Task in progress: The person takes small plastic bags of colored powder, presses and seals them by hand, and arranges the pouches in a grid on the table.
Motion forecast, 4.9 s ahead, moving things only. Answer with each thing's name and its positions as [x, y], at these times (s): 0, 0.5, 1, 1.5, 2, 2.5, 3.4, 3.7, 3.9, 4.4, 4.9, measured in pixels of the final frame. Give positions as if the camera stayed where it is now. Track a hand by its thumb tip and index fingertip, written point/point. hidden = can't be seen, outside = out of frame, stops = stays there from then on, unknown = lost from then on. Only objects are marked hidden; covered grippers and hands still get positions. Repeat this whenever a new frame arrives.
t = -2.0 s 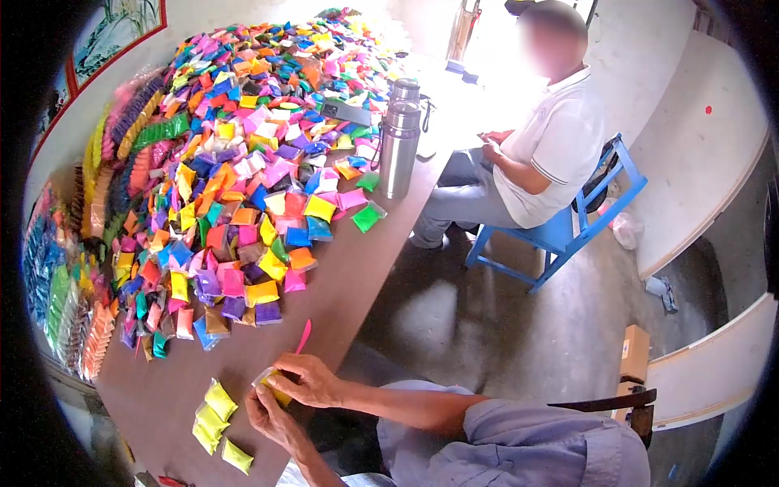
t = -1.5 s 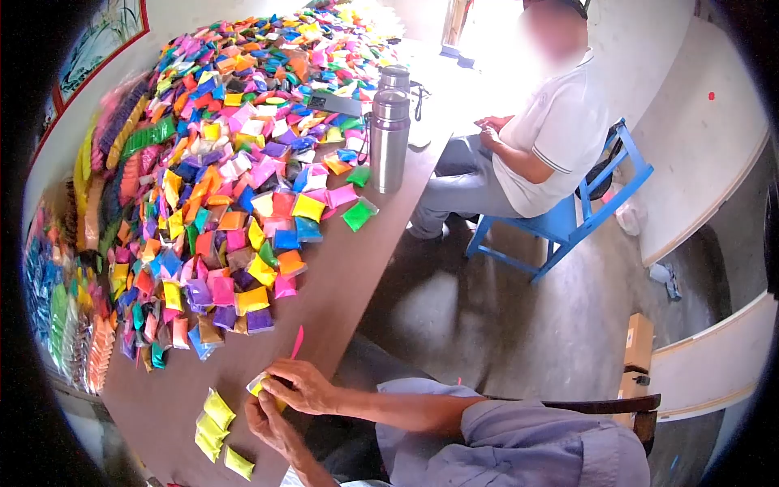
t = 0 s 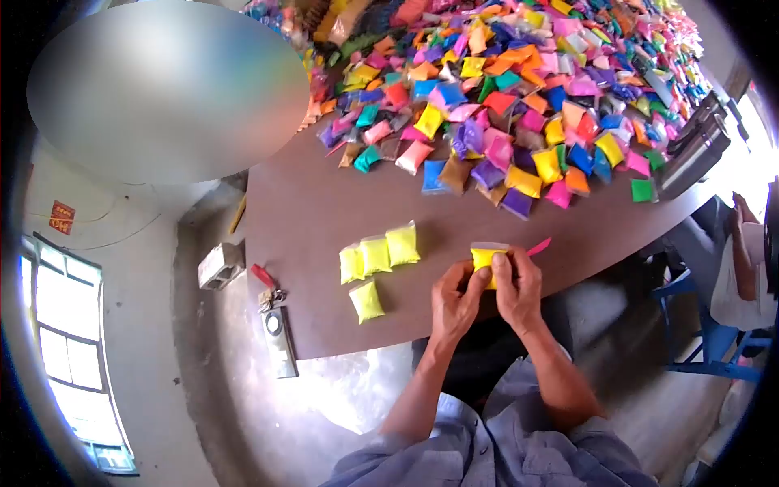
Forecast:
bright yellow powder pouch: [487, 262] [479, 276] [479, 280] [480, 275] [480, 271] [479, 272] [494, 266] [528, 232] [540, 230] [552, 247] [577, 223]
left hand: [484, 266]/[481, 262] [476, 266]/[475, 267] [474, 266]/[473, 267] [475, 268]/[472, 275] [481, 271]/[475, 277] [473, 267]/[473, 279] [475, 272]/[475, 258] [473, 272]/[471, 265] [483, 278]/[479, 271] [498, 285]/[494, 281] [498, 283]/[497, 277]
right hand: [500, 255]/[497, 251] [491, 262]/[491, 261] [491, 263]/[491, 261] [495, 261]/[494, 260] [498, 262]/[496, 261] [504, 265]/[493, 264] [502, 256]/[496, 251] [548, 223]/[538, 221] [558, 220]/[550, 220] [565, 234]/[564, 228] [593, 210]/[590, 207]

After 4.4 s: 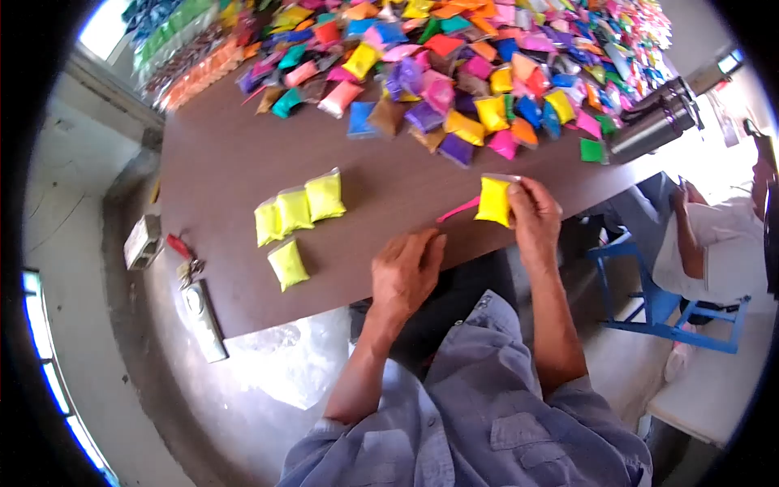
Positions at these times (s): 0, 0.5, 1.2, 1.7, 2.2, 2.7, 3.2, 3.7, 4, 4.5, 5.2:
bright yellow powder pouch: [495, 200] [525, 176] [534, 119] stops
pale yellow powder pouch: hidden hidden hidden hidden [453, 60] [490, 75] [416, 232] [408, 238] [408, 239] [413, 232] [412, 234]
left hand: [439, 240]/[434, 236] [439, 238]/[437, 232] [436, 236]/[434, 229] [438, 239]/[433, 230] [441, 241]/[437, 231] [440, 242]/[432, 235] [409, 239]/[416, 231] [398, 240]/[405, 236] [392, 229]/[399, 232] [398, 235]/[401, 238] [409, 238]/[404, 250]
right hand: [513, 187]/[511, 181] [545, 163]/[541, 160] [560, 123]/[568, 119] [460, 71]/[458, 67] [459, 65]/[449, 49] [500, 85]/[502, 85] [435, 246]/[435, 241] [417, 233]/[421, 227] [416, 234]/[418, 226] [426, 224]/[424, 216] [425, 219]/[425, 224]

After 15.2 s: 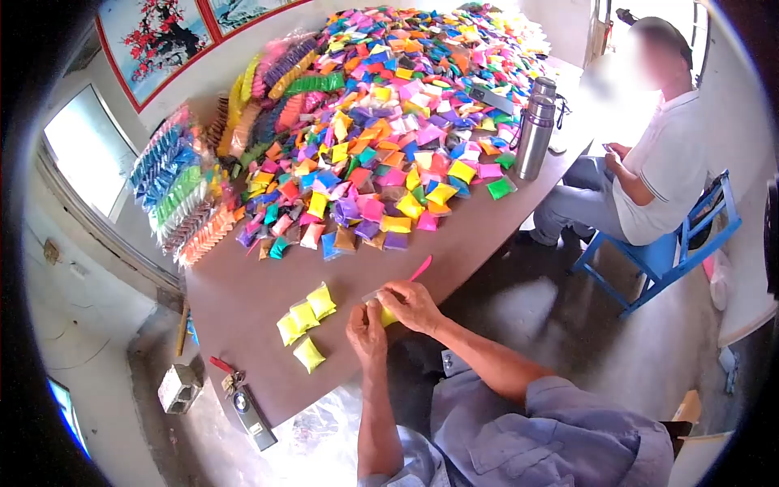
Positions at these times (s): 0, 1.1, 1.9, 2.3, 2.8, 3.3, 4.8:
pale yellow powder pouch: [383, 310] [381, 302] [384, 305] [381, 304] [384, 304] [424, 276] [417, 277]
pink plastic knife: [420, 269] [420, 269] [420, 269] [420, 269] [420, 269] [420, 269] [391, 299]
left hand: [371, 302]/[373, 313] [374, 302]/[373, 315] [376, 299]/[379, 302] [370, 297]/[375, 300] [379, 300]/[381, 305] [392, 294]/[389, 292] [384, 311]/[380, 311]
right hand: [381, 295]/[381, 292] [382, 286]/[385, 289] [382, 289]/[384, 289] [384, 294]/[384, 291] [385, 292]/[386, 288] [429, 258]/[429, 260] [430, 288]/[430, 276]

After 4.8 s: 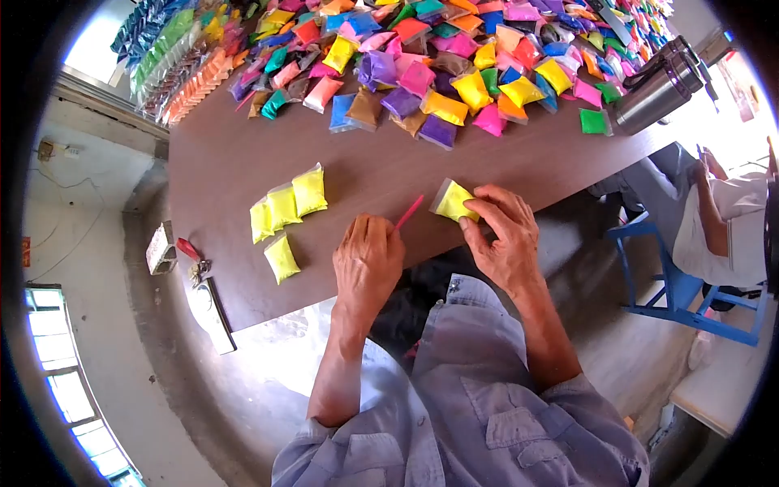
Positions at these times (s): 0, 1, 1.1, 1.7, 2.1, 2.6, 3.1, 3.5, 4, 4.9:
pink plastic knife: [407, 215] [427, 197] [447, 202] [448, 186] [430, 201] [418, 192] [421, 200] [431, 197] [439, 183] [428, 219]
left hand: [392, 232]/[386, 233] [418, 206]/[414, 204] [434, 206]/[429, 203] [440, 191]/[435, 191] [419, 209]/[414, 206] [411, 201]/[406, 198] [410, 208]/[406, 208] [421, 201]/[419, 200] [437, 194]/[432, 190] [420, 231]/[416, 229]
right hand: [467, 222]/[473, 207] [455, 226]/[462, 203] [454, 227]/[462, 203] [470, 225]/[466, 206] [467, 224]/[465, 208] [465, 223]/[465, 208] [462, 226]/[464, 208] [463, 222]/[464, 207] [461, 223]/[464, 207] [455, 216]/[459, 196]

